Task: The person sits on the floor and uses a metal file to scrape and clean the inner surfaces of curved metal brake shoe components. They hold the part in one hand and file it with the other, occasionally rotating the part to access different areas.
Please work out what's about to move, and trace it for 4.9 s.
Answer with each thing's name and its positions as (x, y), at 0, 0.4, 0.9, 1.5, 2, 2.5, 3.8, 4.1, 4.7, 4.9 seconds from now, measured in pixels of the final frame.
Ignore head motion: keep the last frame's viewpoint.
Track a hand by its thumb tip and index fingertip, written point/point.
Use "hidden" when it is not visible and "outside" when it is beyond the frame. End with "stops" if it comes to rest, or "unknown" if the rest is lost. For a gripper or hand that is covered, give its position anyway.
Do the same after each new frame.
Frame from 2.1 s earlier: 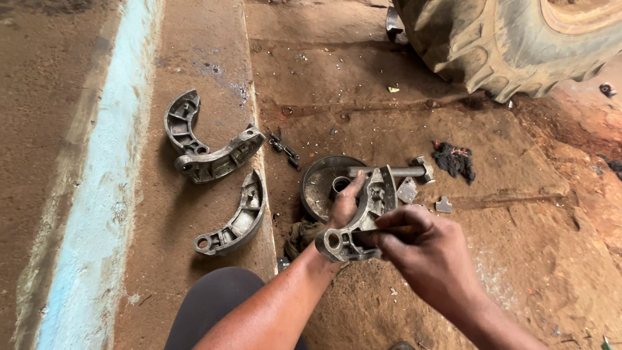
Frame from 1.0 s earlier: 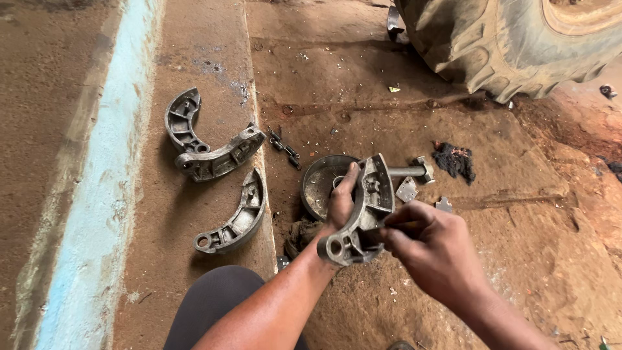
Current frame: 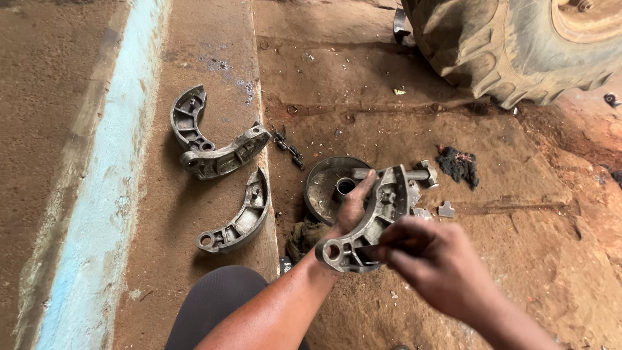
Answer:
curved metal brake shoe: (374, 224) (376, 219) (365, 204) (368, 211) (366, 204) (352, 199) (371, 199) (380, 206) (382, 216) (380, 223)
flat metal file: (377, 252) (386, 244) (376, 246) (383, 239) (384, 245) (381, 235) (398, 207) (407, 215) stops
left hand: (373, 171)/(393, 185) (373, 166)/(397, 181) (350, 149)/(372, 156) (363, 168)/(378, 192) (356, 158)/(363, 182) (326, 161)/(343, 180) (371, 173)/(374, 183) (379, 176)/(394, 184) (384, 179)/(406, 201) (388, 191)/(407, 207)
right hand: (381, 252)/(380, 251) (391, 241)/(390, 236) (384, 250)/(386, 248) (403, 241)/(394, 234) (400, 250)/(392, 248) (399, 240)/(394, 238) (410, 227)/(417, 226) (407, 229)/(410, 219) (402, 217)/(398, 204) (396, 220)/(395, 211)

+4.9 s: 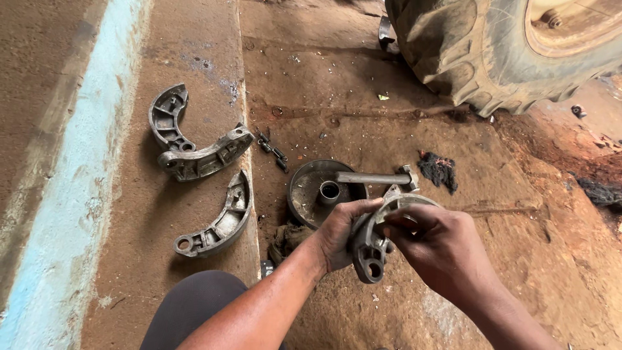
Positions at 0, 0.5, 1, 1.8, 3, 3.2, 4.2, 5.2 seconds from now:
curved metal brake shoe: (369, 231) (367, 225) (365, 234) (365, 235) (367, 223) (369, 218) (380, 219) (374, 220)
flat metal file: (393, 225) (380, 227) (380, 229) (387, 229) (386, 224) (395, 220) (384, 258) (389, 260)
left hand: (378, 199)/(397, 216) (370, 188)/(394, 210) (366, 184)/(401, 217) (364, 182)/(402, 221) (353, 178)/(394, 207) (354, 177)/(393, 203) (379, 192)/(400, 209) (363, 195)/(385, 209)
right hand: (386, 230)/(385, 219) (384, 227)/(383, 226) (387, 226)/(385, 220) (388, 229)/(388, 231) (395, 225)/(392, 226) (397, 220)/(392, 218) (381, 267)/(370, 261) (371, 256)/(368, 241)

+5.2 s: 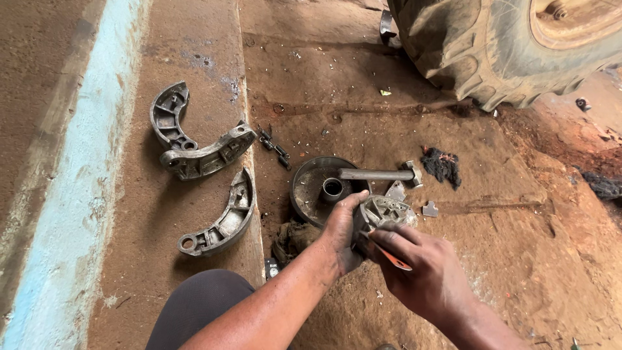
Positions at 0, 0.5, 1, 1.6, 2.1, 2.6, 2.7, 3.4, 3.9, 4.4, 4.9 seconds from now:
curved metal brake shoe: (375, 216) (370, 214) (367, 221) (378, 209) (377, 222) (375, 230) (375, 232) (375, 238) (374, 237) (377, 234) (380, 226)
flat metal file: (391, 256) (392, 250) (413, 243) (418, 211) (420, 205) (413, 204) (405, 217) (402, 212) (405, 211) (414, 211) (421, 203)
left hand: (364, 192)/(385, 205) (356, 188)/(372, 199) (353, 191)/(373, 203) (369, 182)/(394, 194) (371, 187)/(399, 200) (378, 195)/(395, 215) (385, 194)/(398, 221) (382, 193)/(399, 223) (379, 196)/(397, 221) (382, 192)/(400, 218) (376, 190)/(396, 211)
right hand: (372, 252)/(369, 237) (380, 249)/(381, 227) (388, 229)/(385, 219) (397, 231)/(395, 228) (406, 217)/(400, 219) (402, 215)/(399, 209) (390, 234)/(385, 236) (390, 221)/(387, 225) (388, 225)/(390, 236) (402, 223)/(394, 225) (407, 214)/(405, 216)

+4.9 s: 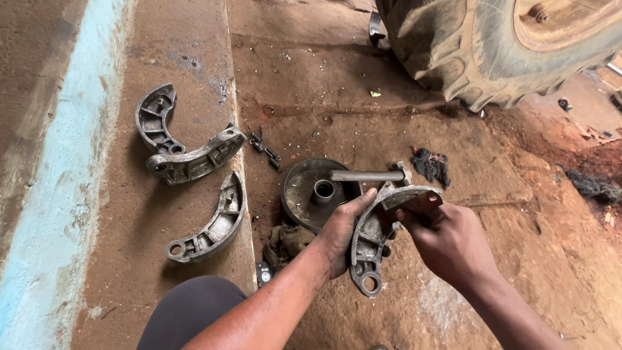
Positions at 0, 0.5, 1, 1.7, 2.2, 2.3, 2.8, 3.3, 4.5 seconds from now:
curved metal brake shoe: (374, 227) (381, 228) (374, 239) (378, 234) (375, 245) (372, 241) (371, 242) (366, 243) (361, 221)
flat metal file: (416, 204) (452, 187) (413, 212) (402, 218) (409, 217) (404, 216) (419, 201) (421, 207) (385, 204)
left hand: (370, 191)/(391, 212) (383, 195)/(395, 212) (380, 193)/(396, 213) (374, 197)/(397, 213) (377, 197)/(394, 226) (375, 195)/(394, 218) (376, 193)/(400, 217) (378, 202)/(392, 222) (357, 178)/(383, 191)
right hand: (402, 215)/(399, 218) (432, 195)/(429, 200) (416, 219)/(410, 216) (401, 220)/(395, 214) (396, 225)/(390, 223) (398, 222)/(396, 213) (410, 212)/(407, 204) (425, 214)/(423, 207) (405, 210)/(399, 201)

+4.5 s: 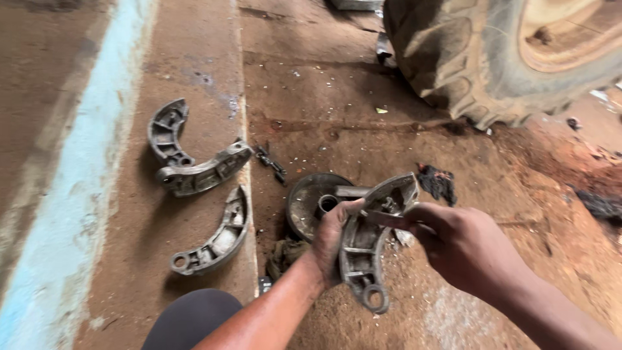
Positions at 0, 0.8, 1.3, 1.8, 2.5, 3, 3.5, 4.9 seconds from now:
curved metal brake shoe: (366, 237) (371, 239) (380, 246) (375, 252) (373, 261) (366, 254) (360, 257) (368, 255)
flat metal file: (391, 221) (407, 243) (415, 218) (398, 217) (399, 217) (401, 218) (393, 221) (393, 213)
left hand: (364, 195)/(390, 208) (353, 201)/(392, 224) (378, 210)/(397, 234) (368, 206)/(391, 234) (365, 201)/(398, 223) (362, 201)/(401, 233) (360, 197)/(387, 212) (356, 201)/(389, 220)
right hand: (411, 228)/(405, 218) (426, 235)/(417, 239) (430, 218)/(414, 217) (415, 215)/(408, 219) (402, 218)/(411, 215) (408, 222)/(401, 214) (408, 232)/(404, 221) (405, 222)/(401, 211)

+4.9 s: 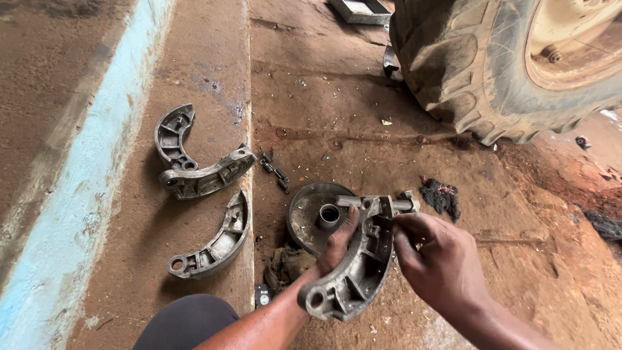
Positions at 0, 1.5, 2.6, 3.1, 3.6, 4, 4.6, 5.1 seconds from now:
curved metal brake shoe: (363, 264) (352, 262) (349, 260) (347, 259) (347, 260) (347, 263) stops
flat metal file: (389, 223) (389, 244) (385, 256) (380, 237) (382, 238) (383, 248) (395, 247) (395, 254)
left hand: (352, 210)/(385, 229) (362, 209)/(387, 251) (353, 205)/(391, 239) (352, 204)/(382, 242) (353, 203)/(386, 241) (351, 203)/(392, 232) (372, 218)/(393, 243) (367, 217)/(390, 247)
right hand: (400, 233)/(397, 221) (395, 254)/(382, 247) (384, 259)/(375, 259) (388, 242)/(384, 234) (392, 239)/(388, 232) (393, 249)/(386, 247) (406, 258)/(394, 251) (401, 272)/(382, 266)

